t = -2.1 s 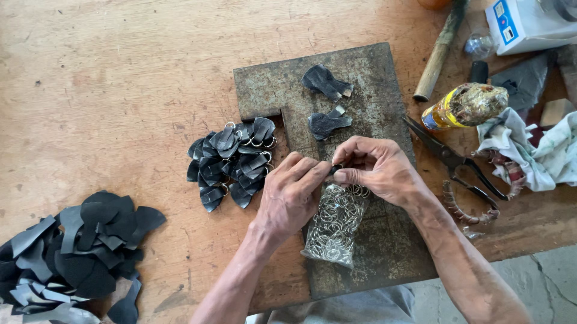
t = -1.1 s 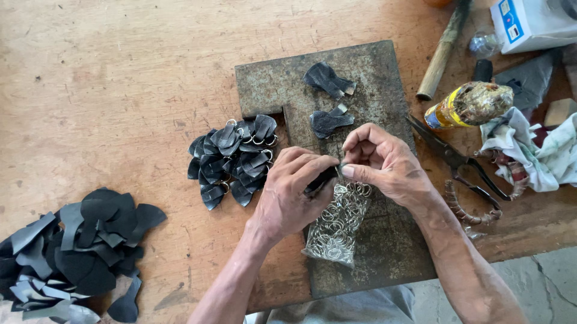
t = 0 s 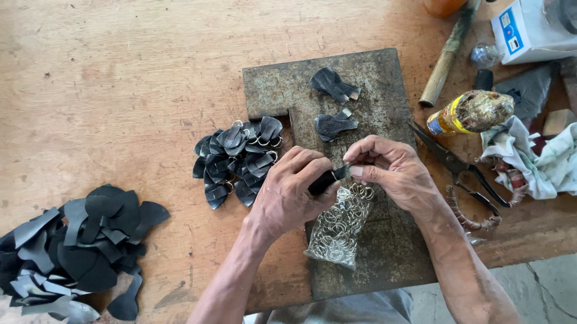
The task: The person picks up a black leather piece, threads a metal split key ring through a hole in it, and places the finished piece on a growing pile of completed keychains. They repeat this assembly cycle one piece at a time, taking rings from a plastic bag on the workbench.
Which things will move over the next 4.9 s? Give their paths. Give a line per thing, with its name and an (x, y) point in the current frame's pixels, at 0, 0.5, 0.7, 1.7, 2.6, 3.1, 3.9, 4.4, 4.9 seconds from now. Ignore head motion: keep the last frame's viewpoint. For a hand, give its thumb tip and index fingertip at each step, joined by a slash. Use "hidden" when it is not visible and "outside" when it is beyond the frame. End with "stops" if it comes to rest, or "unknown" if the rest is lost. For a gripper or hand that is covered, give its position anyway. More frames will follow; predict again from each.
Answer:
black leather piece: (326, 180) (327, 161) (327, 161) (326, 169) (324, 165) (329, 167) (332, 160) (334, 164) (338, 161)
metal key ring: (334, 175) (339, 163) (339, 162) (340, 169) (333, 167) (342, 166) (345, 163) (347, 165) (354, 160)
left hand: (335, 185)/(331, 165) (334, 176)/(326, 140) (332, 176)/(327, 146) (336, 182)/(331, 153) (331, 173)/(323, 149) (330, 178)/(332, 165) (333, 171)/(330, 166) (332, 176)/(331, 167) (335, 175)/(322, 163)
right hand: (354, 173)/(351, 159) (358, 164)/(358, 154) (359, 161)/(355, 152) (349, 167)/(349, 158) (356, 163)/(349, 157) (346, 171)/(346, 164) (345, 175)/(338, 155) (348, 171)/(343, 159) (353, 166)/(350, 156)

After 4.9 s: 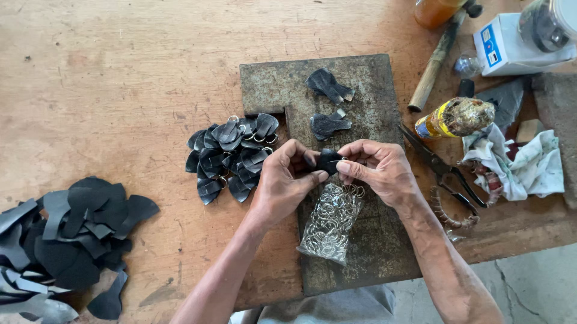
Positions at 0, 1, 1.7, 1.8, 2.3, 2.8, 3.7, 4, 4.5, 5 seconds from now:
black leather piece: (328, 161) (330, 160) (331, 160) (331, 161) (330, 162) (330, 165) (324, 163) (320, 162) (319, 169) (323, 171)
metal key ring: (343, 160) hidden hidden hidden hidden hidden (335, 158) (335, 160) (331, 166) (336, 168)
left hand: (325, 175)/(313, 163) (319, 159)/(315, 140) (305, 146)/(314, 140) (305, 145)/(315, 140) (307, 147)/(322, 148) (320, 157)/(327, 156) (318, 165)/(317, 161) (317, 167)/(318, 160) (324, 172)/(322, 164) (326, 174)/(326, 166)
right hand: (342, 167)/(339, 157) (344, 160)/(340, 152) (343, 160)/(341, 152) (343, 160)/(341, 152) (342, 162)/(340, 153) (341, 165)/(340, 156) (335, 167)/(331, 157) (339, 168)/(336, 156) (333, 174)/(336, 165) (340, 173)/(339, 165)

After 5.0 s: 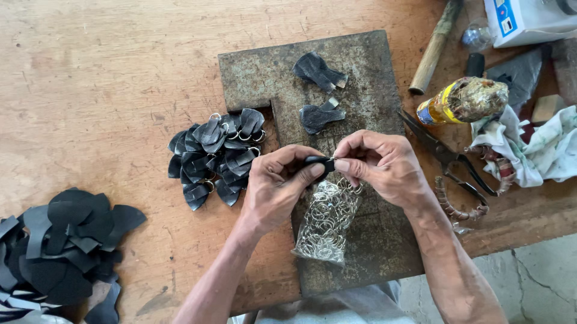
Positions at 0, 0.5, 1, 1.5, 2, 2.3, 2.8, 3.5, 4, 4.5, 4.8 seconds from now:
black leather piece: (320, 163) (319, 158) (319, 172) (315, 151) (318, 159) (322, 164) (322, 173) (318, 161) (315, 152) (313, 161) (297, 156)
metal key ring: (334, 159) (332, 158) (330, 154) (329, 150) (335, 155) (337, 158) (335, 159) (332, 161) (331, 151) (330, 158) (312, 153)
left hand: (323, 167)/(323, 158) (323, 166)/(317, 152) (321, 172)/(317, 179) (313, 156)/(314, 151) (319, 167)/(320, 152) (322, 172)/(320, 155) (317, 177)/(321, 168) (316, 169)/(313, 154) (311, 160)/(309, 154) (315, 165)/(316, 148) (319, 179)/(323, 170)
right hand: (338, 164)/(337, 156) (332, 168)/(328, 155) (331, 172)/(329, 168) (338, 152)/(325, 142) (329, 164)/(328, 153) (333, 164)/(331, 153) (335, 171)/(329, 164) (326, 168)/(325, 150) (329, 163)/(322, 146) (326, 167)/(324, 153) (325, 167)/(325, 157)

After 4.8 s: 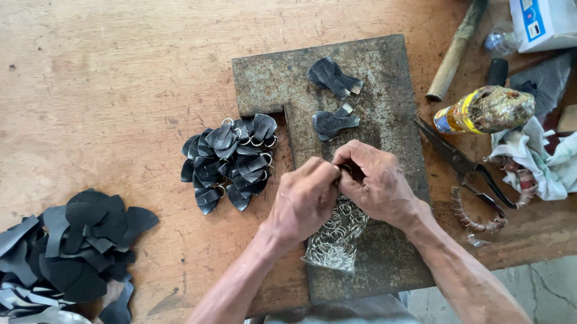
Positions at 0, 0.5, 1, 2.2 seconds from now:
black leather piece: (308, 160) (280, 152) hidden (258, 146)
metal key ring: (323, 157) (293, 147) hidden (268, 135)
black leather piece: (332, 124) (332, 124) (334, 119) (322, 157)
metal key ring: hidden hidden (357, 182) (346, 138)
left hand: (330, 183)/(333, 175) (286, 149)/(284, 142) (328, 126)/(317, 105) (326, 160)/(324, 145)
right hand: (335, 171)/(336, 162) (356, 151)/(354, 139) (355, 179)/(361, 168) (356, 137)/(357, 137)

